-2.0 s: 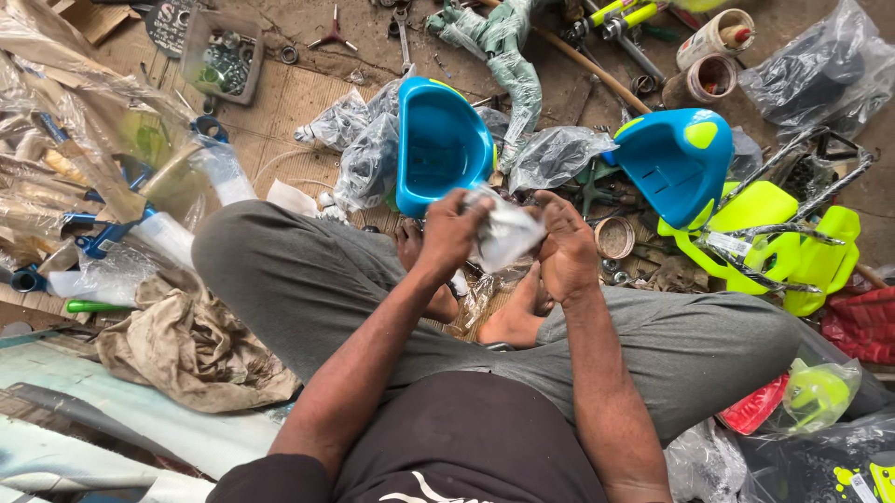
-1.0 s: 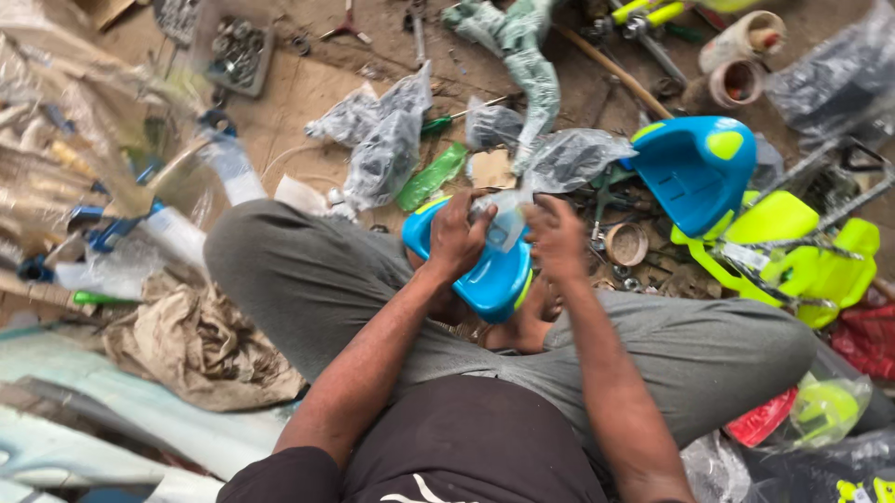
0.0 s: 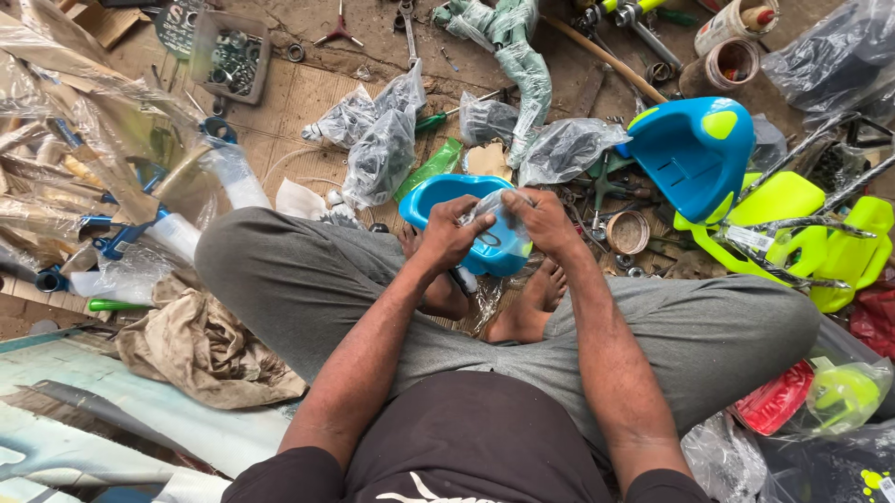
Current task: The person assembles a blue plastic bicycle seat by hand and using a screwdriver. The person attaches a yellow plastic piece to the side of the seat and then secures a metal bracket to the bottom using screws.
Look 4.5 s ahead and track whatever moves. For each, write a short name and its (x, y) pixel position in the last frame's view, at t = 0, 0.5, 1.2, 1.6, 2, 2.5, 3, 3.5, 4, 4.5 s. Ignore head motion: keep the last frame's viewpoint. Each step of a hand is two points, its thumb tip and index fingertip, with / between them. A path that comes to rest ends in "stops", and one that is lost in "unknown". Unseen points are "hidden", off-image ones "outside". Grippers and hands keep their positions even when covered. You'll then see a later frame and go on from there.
blue plastic basket with yellow patches: (464, 224) (464, 224) (464, 224) (464, 224) (464, 224) (464, 224) (480, 140) (509, 120) (515, 119) (533, 121)
small clear plastic hardware bag: (495, 221) (485, 213) (509, 228) (479, 207) (480, 212) (357, 136) (355, 129) (358, 139) (374, 142) (353, 146)
left hand: (494, 219)/(487, 212) (486, 210)/(480, 209) (496, 201)/(495, 213) (474, 179)/(468, 185) (444, 158)/(454, 174) (322, 91)/(352, 101) (326, 100)/(342, 117) (334, 103)/(354, 116) (341, 117)/(357, 132) (312, 128)/(332, 129)
right hand: (506, 197)/(505, 215) (491, 220)/(510, 229) (532, 229)/(538, 238) (490, 221)/(508, 234) (517, 243)/(519, 235) (573, 178)/(581, 156) (521, 194)/(535, 182) (545, 171)/(564, 141) (541, 160)/(560, 140) (562, 155)/(577, 134)

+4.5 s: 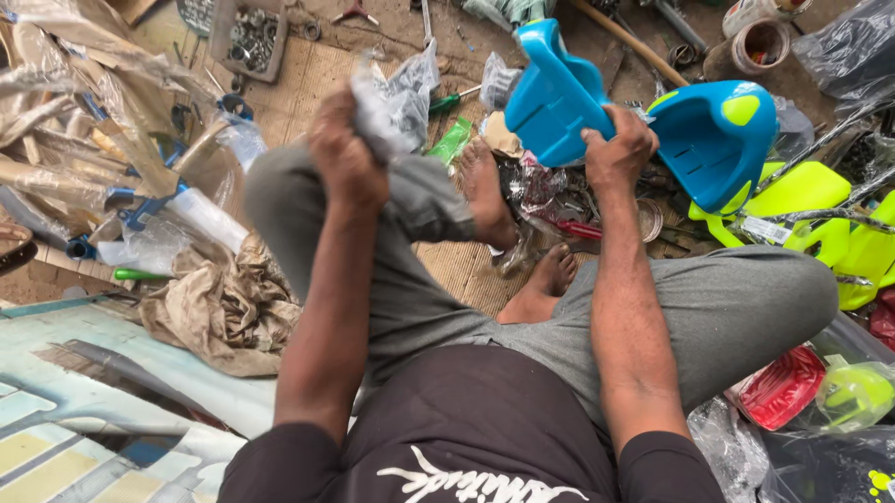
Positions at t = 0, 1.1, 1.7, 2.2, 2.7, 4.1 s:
blue plastic basket with yellow patches: (557, 98) (471, 129) stops
small clear plastic hardware bag: (375, 112) (440, 217) (440, 207) (431, 221) (372, 148) (327, 148)
left hand: (337, 92)/(356, 94) (430, 214)/(423, 207) (427, 204)/(424, 202) (423, 204)/(417, 203) (358, 167)/(355, 157) (487, 224)/(484, 204)
right hand: (585, 135)/(602, 114) (478, 231)/(477, 208) (497, 213)/(491, 209) (490, 206)/(487, 200) (490, 220)/(478, 208) (495, 215)/(497, 209)

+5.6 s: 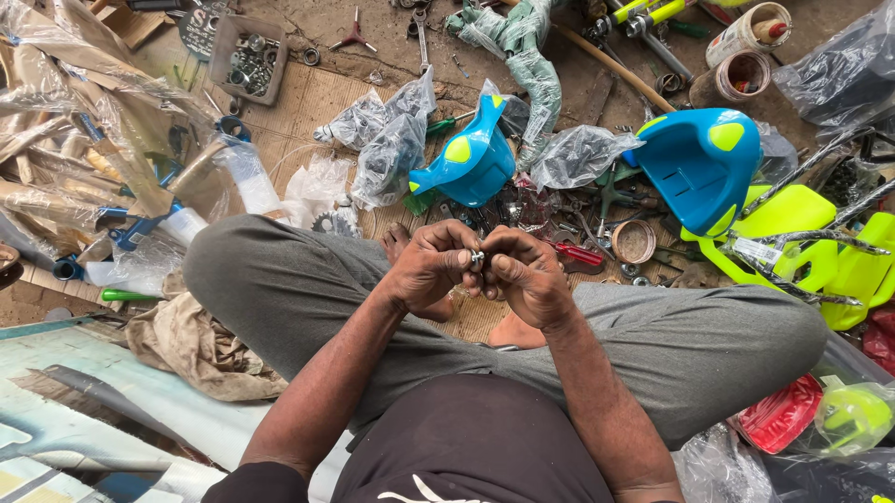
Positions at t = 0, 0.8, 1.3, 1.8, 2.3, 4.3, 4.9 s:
small silver bolt: (475, 260) (486, 251) (490, 251) (485, 246) (485, 245) hidden hidden
left hand: (464, 252)/(473, 247) (476, 249)/(481, 243) (482, 250)/(484, 246) (476, 245)/(483, 235) (474, 239)/(486, 243) unknown
right hand: (504, 259)/(488, 250) (498, 250)/(489, 238) (506, 233)/(489, 238) (492, 253)/(492, 243) (494, 265)/(499, 248) (752, 86)/(760, 83) (764, 94)/(774, 85)

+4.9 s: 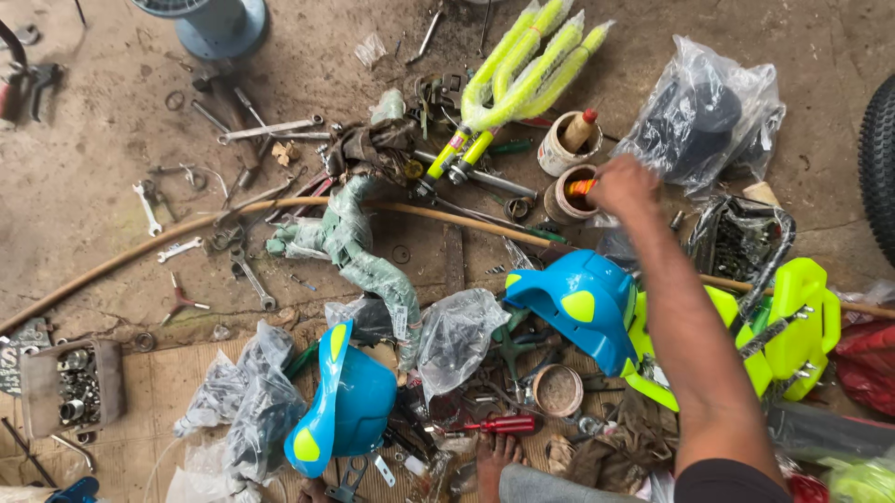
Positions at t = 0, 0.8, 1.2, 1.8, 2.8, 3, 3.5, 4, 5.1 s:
small silver bolt: hidden hidden hidden (376, 468) outside outside outside outside outside
orange and yellow handled tool: (580, 186) (597, 142) (508, 142) stops
small beige cup: hidden hidden hidden hidden hidden hidden (718, 461) (700, 422) (671, 389)
right hand: (599, 191)/(603, 176) (624, 140)/(630, 130) (598, 193)/(622, 184) (502, 364)/(495, 323) (549, 444)/(537, 415) (602, 501)/(597, 476) outside (667, 419)/(697, 416) (662, 408)/(662, 397)

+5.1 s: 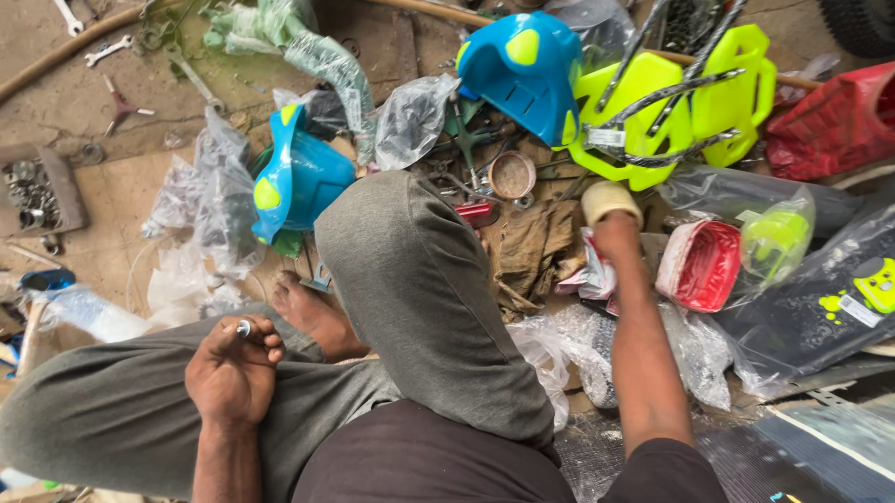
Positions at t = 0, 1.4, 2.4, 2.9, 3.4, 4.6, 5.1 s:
small silver bolt: (243, 328) (200, 295) (218, 303) (207, 282) (203, 270) (304, 258) (315, 257)
flat metal washer: hidden hidden hidden hidden (387, 285) (322, 261) (321, 255)
left hand: (225, 328)/(246, 329) (177, 299)/(204, 298) (200, 305)/(217, 305) (190, 290)/(206, 288) (188, 276)/(211, 273) (298, 252)/(312, 256) (306, 249)/(321, 257)
right hand: (601, 216)/(602, 210) (649, 189)/(650, 184) (685, 136)/(682, 125) (359, 297)/(356, 288) (395, 285)/(384, 277) (321, 248)/(311, 234) (322, 251)/(318, 243)

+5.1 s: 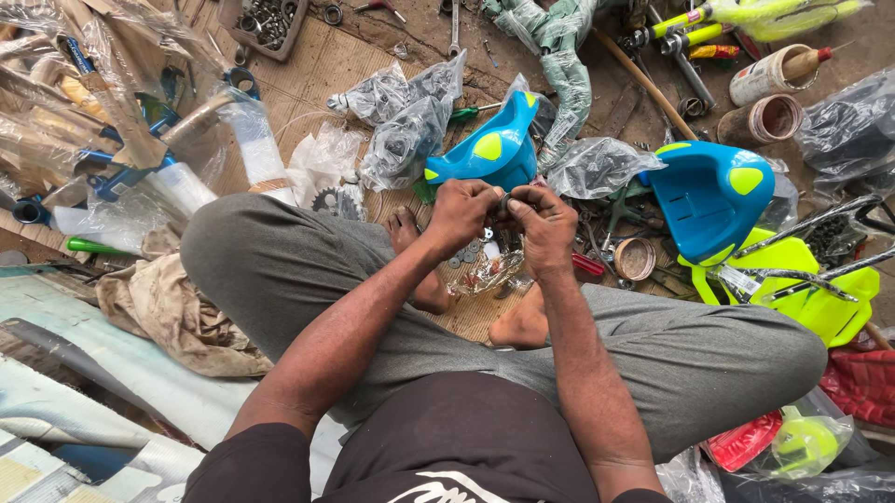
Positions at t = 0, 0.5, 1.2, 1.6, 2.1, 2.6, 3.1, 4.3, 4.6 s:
blue plastic basket with yellow patches: (489, 149) (489, 149) (489, 149) (493, 164) (491, 196) (474, 191) (520, 219) (485, 279) (482, 283)
small silver bolt: (501, 201) (498, 200) (516, 216) (431, 134) (484, 157) hidden hidden hidden hidden
flat metal washer: (506, 204) (501, 203) (518, 217) (434, 135) (487, 158) hidden hidden hidden hidden
left hand: (499, 190)/(500, 204) (495, 193)/(499, 209) (506, 210)/(509, 211) (424, 126)/(440, 139) (480, 149)/(487, 170) (460, 160)/(492, 151) (457, 198)/(478, 203) (452, 285)/(470, 293) (456, 287)/(468, 297)
right hand: (513, 202)/(514, 193) (505, 206)/(505, 194) (509, 194)/(479, 200) (506, 125)/(520, 133) (481, 261)/(488, 247) (487, 273)/(483, 270) (496, 307)/(496, 307) (496, 353)/(494, 353) (486, 359)/(494, 357)

